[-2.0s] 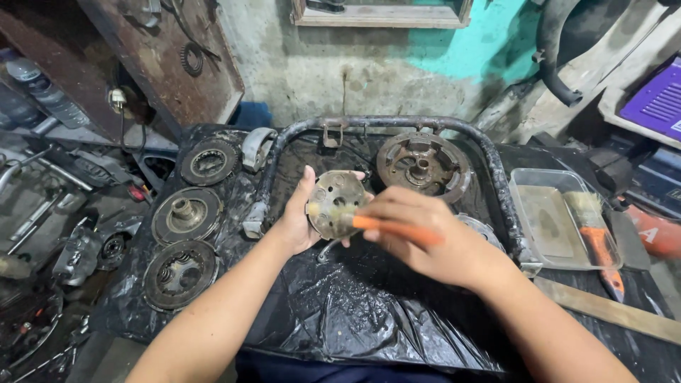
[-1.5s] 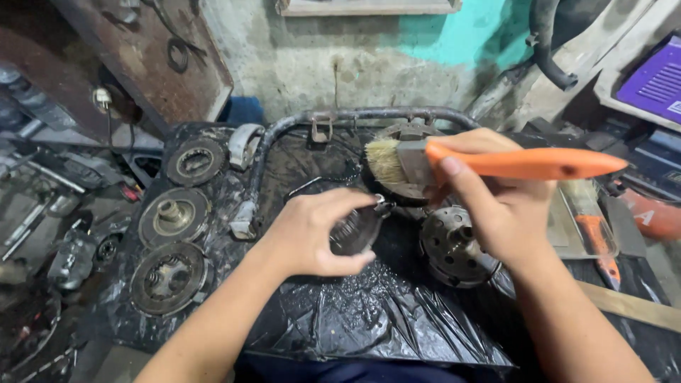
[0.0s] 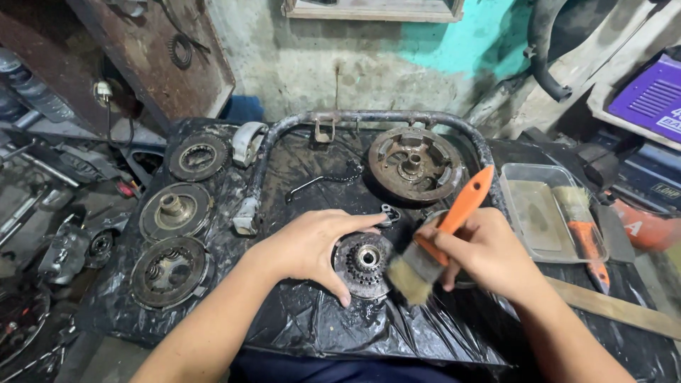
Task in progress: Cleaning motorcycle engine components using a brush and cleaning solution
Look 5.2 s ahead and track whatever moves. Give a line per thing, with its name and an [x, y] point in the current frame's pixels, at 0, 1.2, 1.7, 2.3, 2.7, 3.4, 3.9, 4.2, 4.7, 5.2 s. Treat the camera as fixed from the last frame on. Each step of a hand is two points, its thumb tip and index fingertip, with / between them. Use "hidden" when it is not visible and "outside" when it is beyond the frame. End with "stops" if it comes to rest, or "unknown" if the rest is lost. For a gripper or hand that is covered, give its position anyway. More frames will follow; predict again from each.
orange-handled paintbrush: [442, 234] [380, 176] [319, 207] [364, 205] [572, 210] [602, 264] [595, 265] [594, 268] [594, 266] [568, 275]
clutch disc with central gear: [365, 264] [368, 262] [371, 265] [371, 265] [370, 268] [337, 188] [311, 160] stops
inner-toothed metal ring: [169, 271] [169, 271] [169, 271] [169, 271] [169, 271] [169, 271] [169, 271] [169, 271] [177, 266] [183, 263]
clutch plate with six springs: [169, 274] [169, 274] [169, 274] [169, 274] [169, 274] [169, 274] hidden hidden hidden [184, 267]
left hand: [347, 312]/[384, 214] [351, 301]/[358, 168] [276, 170]/[345, 183] [346, 238]/[345, 232] [364, 329]/[371, 254] [331, 230]/[338, 167] [315, 184]/[316, 126] [317, 181]/[314, 132] [288, 227]/[266, 154] [223, 272]/[176, 234]
right hand: [430, 236]/[421, 243] [367, 206]/[370, 197] [322, 222]/[327, 219] [353, 233]/[358, 225] [564, 210]/[557, 195] [615, 263]/[613, 256] [602, 263]/[599, 254] [599, 264]/[598, 257] [581, 262]/[580, 255] [549, 261]/[533, 253]

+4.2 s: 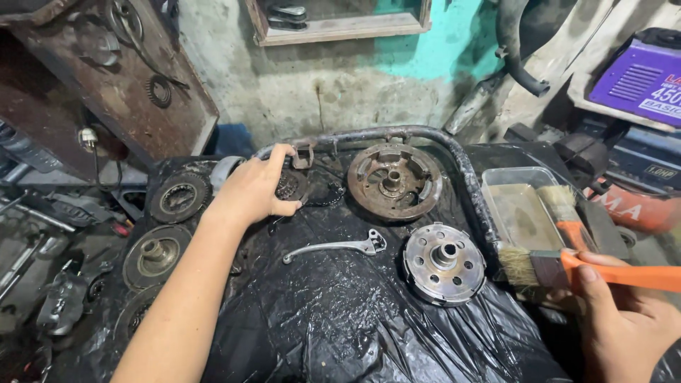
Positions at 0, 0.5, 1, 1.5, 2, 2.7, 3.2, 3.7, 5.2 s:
orange-handled paintbrush: [583, 270] [583, 268] [556, 281] [548, 227] [399, 208] [401, 247] [445, 210] [540, 141] [362, 254]
inner-toothed metal ring: [136, 319] [152, 316] [162, 314] [183, 318] [342, 284] [364, 299] [336, 279] [354, 213] [343, 207]
clutch plate with six springs: hidden hidden [168, 314] [189, 311] [336, 278] [356, 292] stops
left hand: [297, 209]/[289, 160] [266, 263]/[237, 191] [210, 313]/[158, 279] [241, 313]/[175, 259] [357, 304]/[344, 242] [382, 327]/[350, 308] [320, 243]/[340, 223] [301, 163]/[334, 200] [319, 169]/[370, 166]
right hand: [587, 266]/[586, 258] [569, 266]/[568, 258] [535, 269]/[520, 261] [524, 215]/[493, 210] [373, 206]/[367, 203] [379, 235]/[366, 224] [420, 194]/[403, 181] [524, 147]/[529, 163] [343, 258]/[331, 242]

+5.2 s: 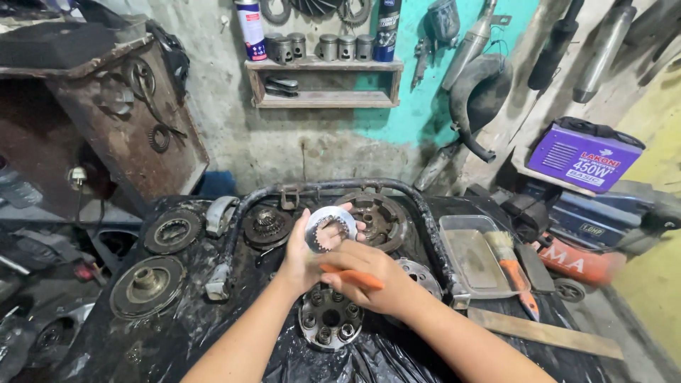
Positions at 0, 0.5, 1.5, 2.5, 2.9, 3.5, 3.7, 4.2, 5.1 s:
orange-handled paintbrush: [343, 274] [343, 266] [343, 265] [340, 267] [362, 248] [365, 240] [351, 259] [361, 240] [344, 266]
left hand: [308, 208]/[350, 207] [289, 207]/[332, 201] [304, 210]/[348, 208] [315, 208]/[349, 214] [311, 209]/[343, 215] [294, 207]/[347, 215] [306, 211]/[349, 215] stops
right hand: [327, 277]/[317, 265] [325, 266]/[316, 250] [325, 264]/[319, 251] [319, 267]/[311, 249] [343, 246]/[338, 227] [348, 238]/[345, 224] [331, 259]/[323, 239] [349, 239]/[346, 222] [322, 263]/[314, 249]

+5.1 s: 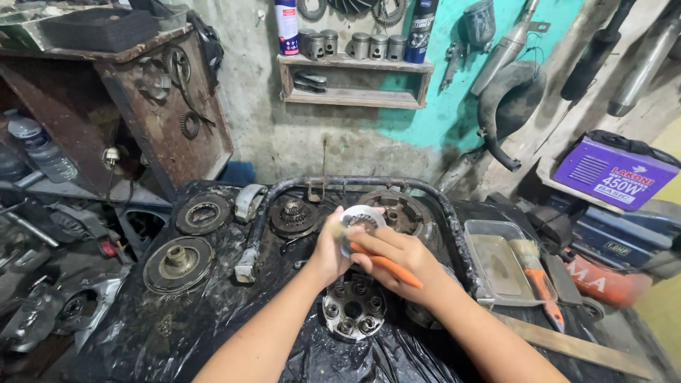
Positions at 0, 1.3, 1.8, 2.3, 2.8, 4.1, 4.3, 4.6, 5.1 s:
orange-handled paintbrush: [375, 259] [378, 248] [383, 247] [395, 238] [404, 228] [380, 259] [393, 244] [382, 256] [391, 256]
inner-toothed metal ring: [362, 228] [361, 227] [363, 230] [363, 236] [362, 232] [362, 232] [358, 229] [364, 235] [364, 242]
left hand: [339, 203]/[372, 211] [329, 201]/[368, 194] [340, 207]/[373, 203] [348, 207]/[384, 212] [347, 207]/[378, 213] [343, 210]/[375, 207] [339, 206]/[372, 203] [347, 208]/[380, 211] [351, 211]/[380, 216]
right hand: [354, 254]/[346, 240] [359, 244]/[349, 227] [364, 243]/[357, 224] [377, 236]/[374, 218] [384, 222]/[384, 207] [359, 255]/[354, 244] [383, 243]/[374, 229] [363, 252]/[354, 239] [369, 251]/[364, 230]

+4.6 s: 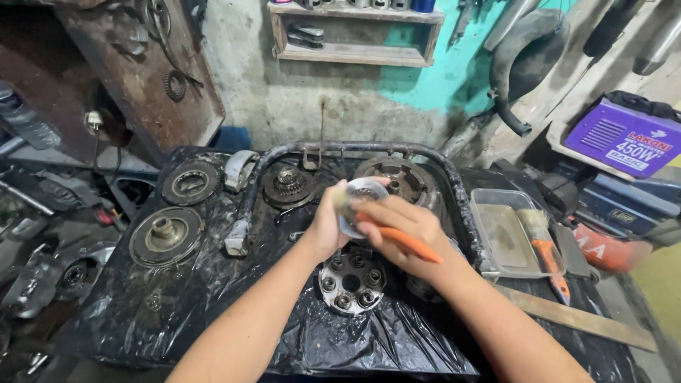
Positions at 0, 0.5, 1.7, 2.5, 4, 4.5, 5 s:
orange-handled paintbrush: [383, 230] [393, 230] [379, 230] [412, 202] [396, 217] [403, 212] [404, 202]
inner-toothed metal ring: [364, 205] [364, 213] [355, 197] [360, 208] [357, 209] [350, 196] [358, 198]
left hand: [346, 176]/[381, 179] [350, 179]/[382, 184] [331, 173]/[373, 170] [341, 180]/[376, 180] [342, 176]/[377, 180] [326, 171]/[367, 161] [339, 171]/[375, 166]
right hand: [362, 226]/[353, 211] [369, 224]/[364, 201] [361, 225]/[353, 219] [392, 200]/[384, 181] [377, 211]/[375, 191] [388, 205]/[387, 188] [385, 199]/[384, 180]

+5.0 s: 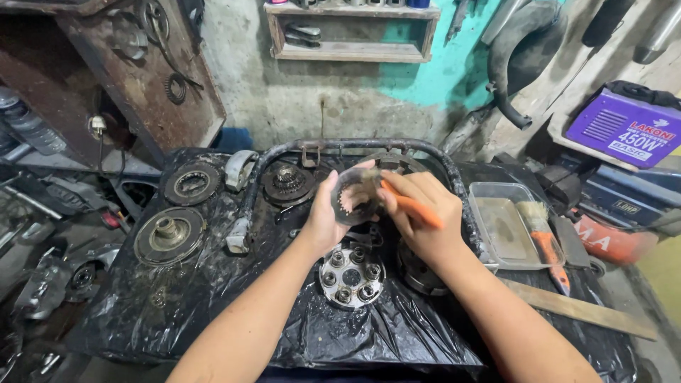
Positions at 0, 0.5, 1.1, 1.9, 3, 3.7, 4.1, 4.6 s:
orange-handled paintbrush: [398, 197] [393, 204] [373, 232] [396, 200] [528, 175] [530, 173] [570, 166] [534, 176]
inner-toothed metal ring: [355, 196] [357, 202] [340, 183] [345, 195] [354, 203] stops
left hand: [335, 170]/[371, 163] [336, 170]/[369, 165] [311, 162]/[343, 150] [309, 160]/[358, 164] [328, 169]/[381, 180] stops
right hand: [379, 195]/[378, 176] [373, 201]/[371, 179] [355, 228]/[350, 212] [386, 187]/[381, 176] [516, 167]/[522, 193] [520, 164]/[528, 193] [593, 142]/[566, 156] [510, 186]/[533, 150]

